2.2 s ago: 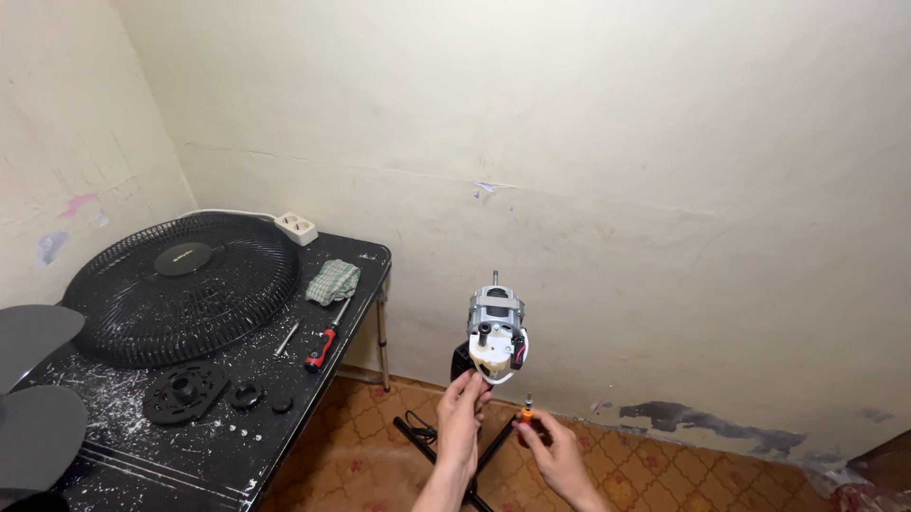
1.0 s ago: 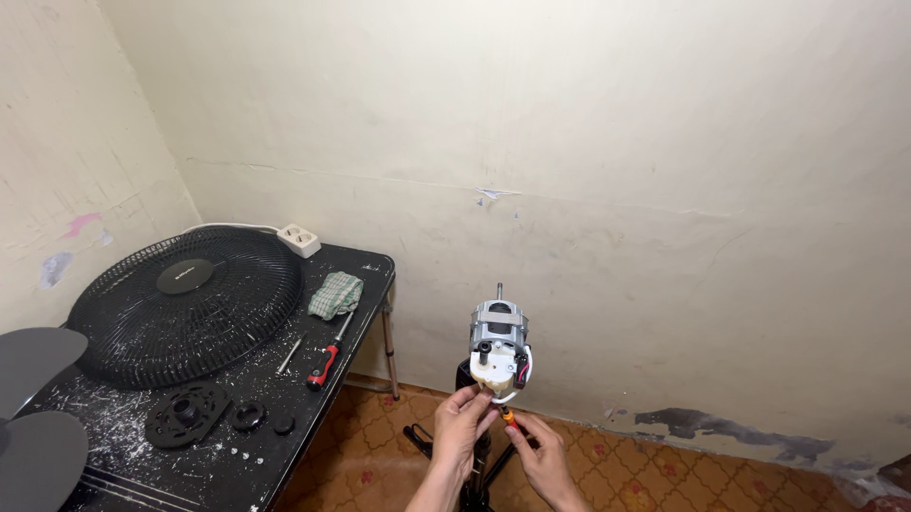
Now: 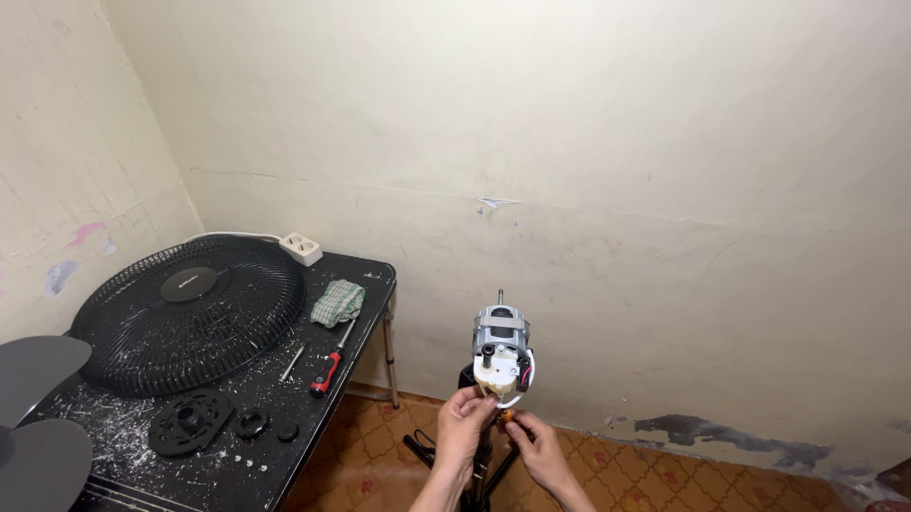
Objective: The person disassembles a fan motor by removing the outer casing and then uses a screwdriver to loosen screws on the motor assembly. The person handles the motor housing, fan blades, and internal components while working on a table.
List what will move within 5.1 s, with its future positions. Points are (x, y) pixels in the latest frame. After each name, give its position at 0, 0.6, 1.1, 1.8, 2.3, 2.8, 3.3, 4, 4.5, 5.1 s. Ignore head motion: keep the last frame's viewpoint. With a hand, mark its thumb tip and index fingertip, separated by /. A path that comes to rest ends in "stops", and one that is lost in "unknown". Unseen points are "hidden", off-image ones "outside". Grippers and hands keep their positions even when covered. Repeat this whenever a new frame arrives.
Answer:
small red and orange screwdriver: (508, 417) (511, 412) (509, 413) (514, 404) (518, 399) (515, 403) (521, 407) (521, 407) (524, 413) (530, 431)
left hand: (492, 398)/(491, 391) (503, 406)/(498, 382) (504, 397)/(504, 394) (512, 389)/(513, 383) (516, 380)/(523, 374) (514, 378)/(515, 376) (516, 386)/(519, 380) (516, 388)/(518, 384) (515, 400)/(521, 406) (495, 410)/(499, 403)
right hand: (509, 424)/(504, 421) (509, 417)/(515, 412) (508, 420)/(506, 413) (516, 416)/(513, 399) (512, 408)/(513, 397) (507, 412)/(514, 397) (508, 415)/(516, 404) (513, 416)/(515, 408) (514, 422)/(517, 407) (526, 438)/(521, 424)

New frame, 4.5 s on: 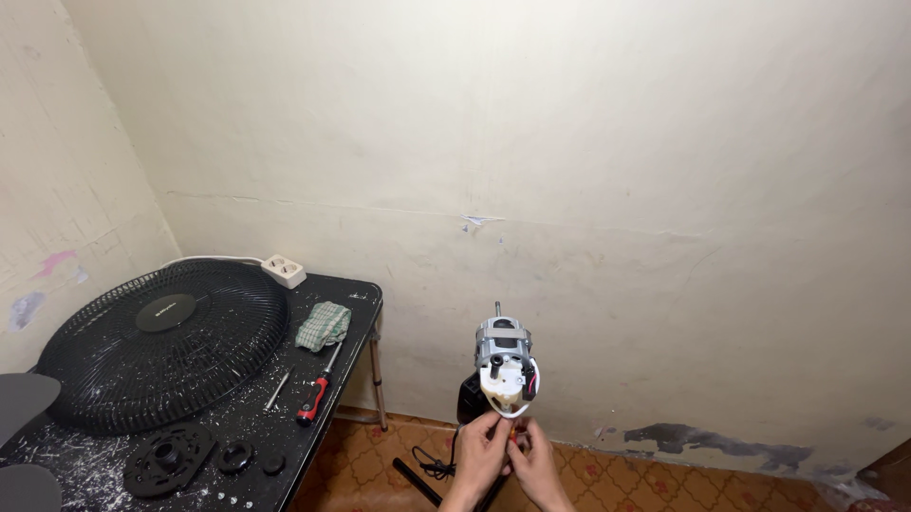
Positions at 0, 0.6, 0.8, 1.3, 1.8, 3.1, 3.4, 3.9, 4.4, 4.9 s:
small red and orange screwdriver: (517, 430) (524, 447) (541, 437) (532, 417) (460, 437) (420, 456) (426, 458) (457, 456) (513, 453) (559, 428)
small silver screw: hidden hidden (477, 433) (444, 449) (360, 459) outside outside outside hidden hidden
left hand: (508, 418)/(514, 424) (488, 429)/(492, 421) (476, 437)/(481, 426) (436, 451)/(442, 435) (361, 463)/(362, 453) outside outside outside outside (355, 446)/(349, 424)
right hand: (507, 439)/(510, 423) (520, 455)/(515, 441) (538, 448)/(531, 433) (533, 427)/(518, 416) (461, 447)/(446, 438) (421, 461)/(409, 457) (425, 463)/(415, 461) (453, 458)/(445, 446) (517, 458)/(511, 438) (578, 448)/(573, 431)

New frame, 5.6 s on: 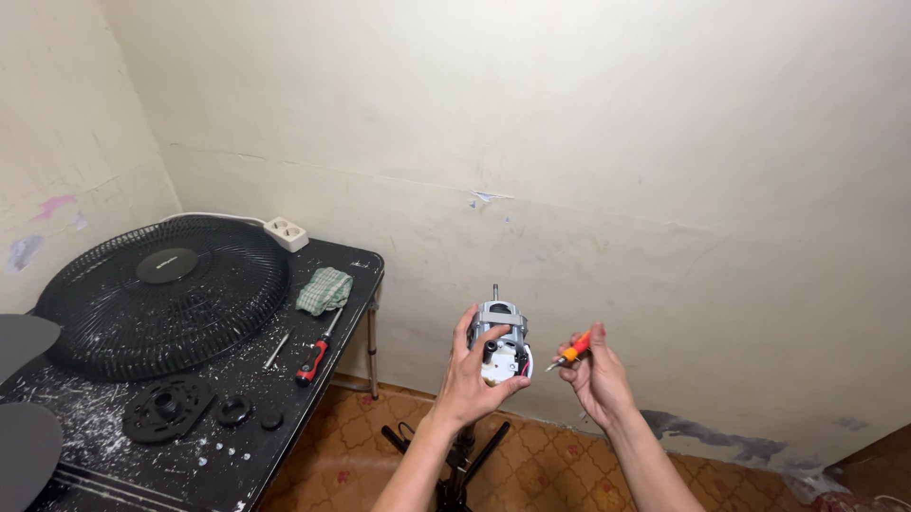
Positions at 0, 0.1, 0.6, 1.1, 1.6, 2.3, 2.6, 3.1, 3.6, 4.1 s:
small red and orange screwdriver: (572, 351) (562, 346) (550, 336) (551, 336) (550, 336) (538, 332) (539, 334) (543, 337) (535, 337) (533, 334)
left hand: (528, 388)/(504, 328) (529, 385)/(506, 328) (540, 383)/(516, 330) (542, 384)/(516, 330) (543, 386)/(517, 332) (540, 385)/(517, 330) (542, 384)/(520, 330) (537, 390)/(510, 322) (525, 384)/(506, 324) (516, 368)/(509, 325)
right hand: (604, 324)/(576, 340) (589, 317)/(565, 331) (557, 305)/(549, 314) (555, 309)/(550, 319) (553, 310)/(552, 321) (527, 332)/(538, 305) (537, 330)/(531, 315) (549, 327)/(550, 306) (542, 321)/(538, 308) (541, 318)/(532, 305)

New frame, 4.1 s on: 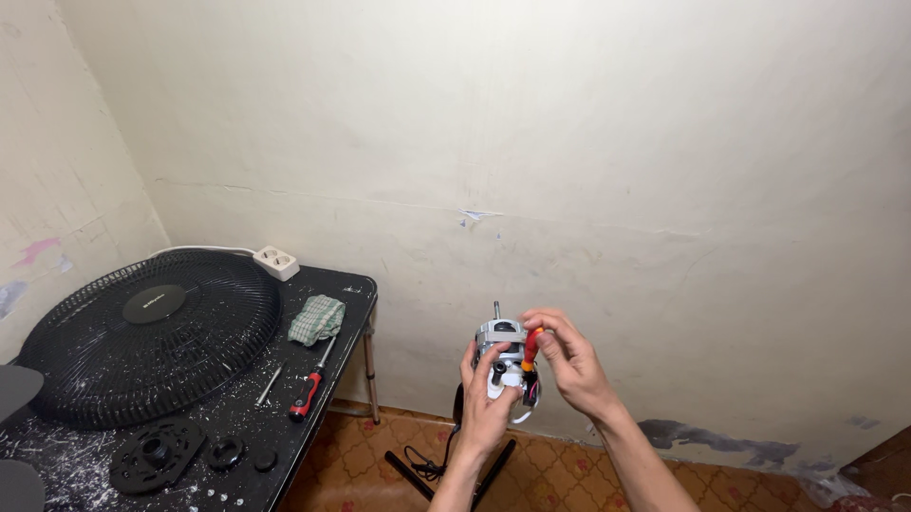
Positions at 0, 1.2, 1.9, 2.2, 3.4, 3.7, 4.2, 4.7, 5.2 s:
left hand: (516, 389)/(506, 345) (512, 390)/(500, 346) (517, 400)/(512, 377) (523, 407)/(516, 375) (519, 390)/(516, 376) (518, 390)/(516, 378) (518, 391)/(515, 380) (516, 389)/(514, 377) (515, 385)/(506, 377)
right hand: (537, 338)/(526, 324) (537, 344)/(537, 324) (524, 353)/(517, 332) (538, 339)/(527, 323) (538, 341)/(527, 322) (532, 345)/(527, 321) (546, 344)/(533, 318) (543, 353)/(536, 324) (540, 355)/(545, 318)

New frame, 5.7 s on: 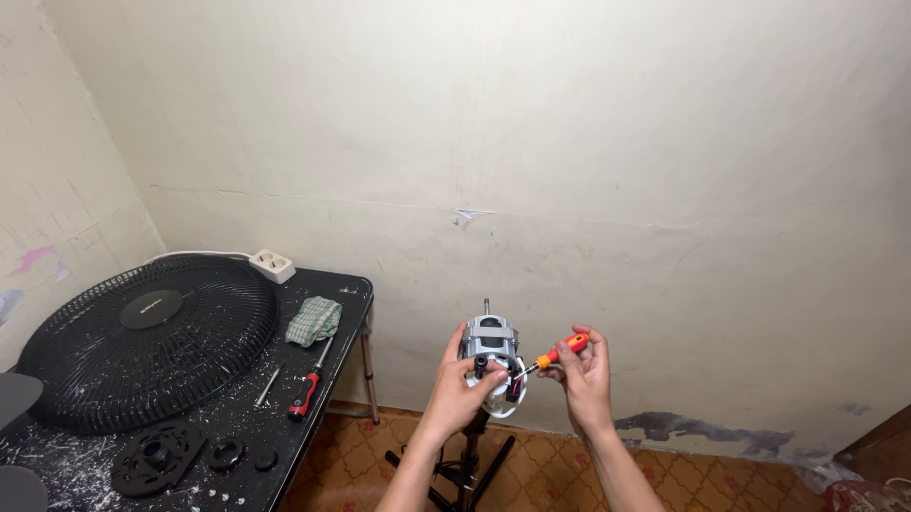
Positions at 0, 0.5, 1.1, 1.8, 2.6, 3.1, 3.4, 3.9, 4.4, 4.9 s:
small red and orange screwdriver: (554, 356) (542, 360) (530, 363) (425, 418) (392, 429) (396, 426) (414, 428) (538, 422) (552, 392) (573, 394)
small silver screw: hidden (508, 359) (449, 345) (320, 422) outside hidden hidden hidden hidden hidden
left hand: (502, 376)/(501, 369) (500, 364)/(497, 357) (445, 352)/(449, 339) (306, 431)/(313, 419) outside outside outside (339, 438)/(328, 426) (497, 412)/(488, 382) (517, 408)/(515, 387)
right hand: (564, 344)/(573, 327) (558, 353)/(558, 351) (559, 362)/(542, 368) (437, 419)/(439, 426) (402, 428)/(403, 436) (406, 427)/(405, 431) (422, 433)/(410, 420) (524, 432)/(522, 421) (525, 398)/(537, 399) (540, 393)/(555, 401)

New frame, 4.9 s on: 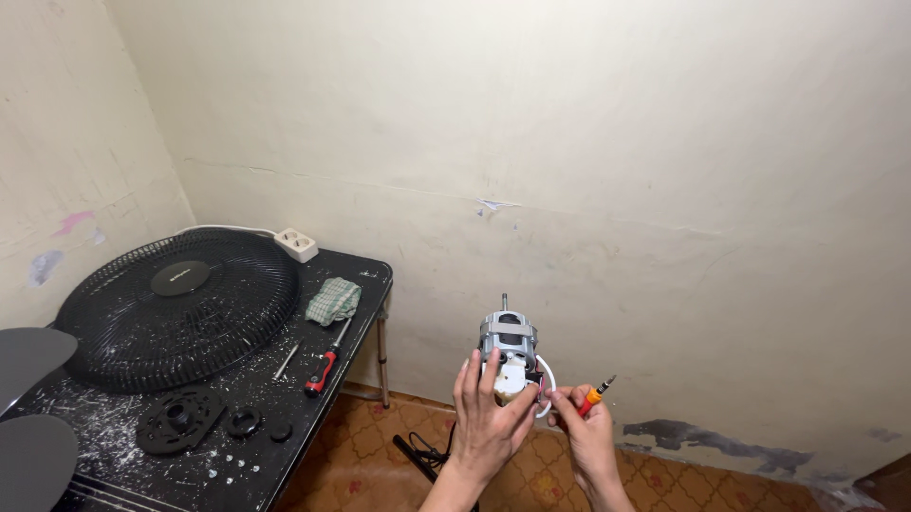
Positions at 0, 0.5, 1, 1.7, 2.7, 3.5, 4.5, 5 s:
small red and orange screwdriver: (592, 398) (597, 402) (565, 395) (554, 357) (543, 323) (567, 370) (540, 391) (541, 390)
left hand: (534, 407)/(534, 386) (524, 402)/(537, 391) (530, 410)/(525, 397) (517, 409)/(472, 357) (494, 397)/(480, 358) (498, 401)/(468, 349) (508, 400)/(509, 380) (508, 397)/(510, 385)
right hand: (558, 394)/(573, 403) (560, 402)/(576, 408) (545, 399)/(550, 403) (538, 361)/(539, 361) (529, 355)/(525, 332) (554, 368)/(545, 368) (524, 393)/(514, 387) (521, 388)/(515, 380)

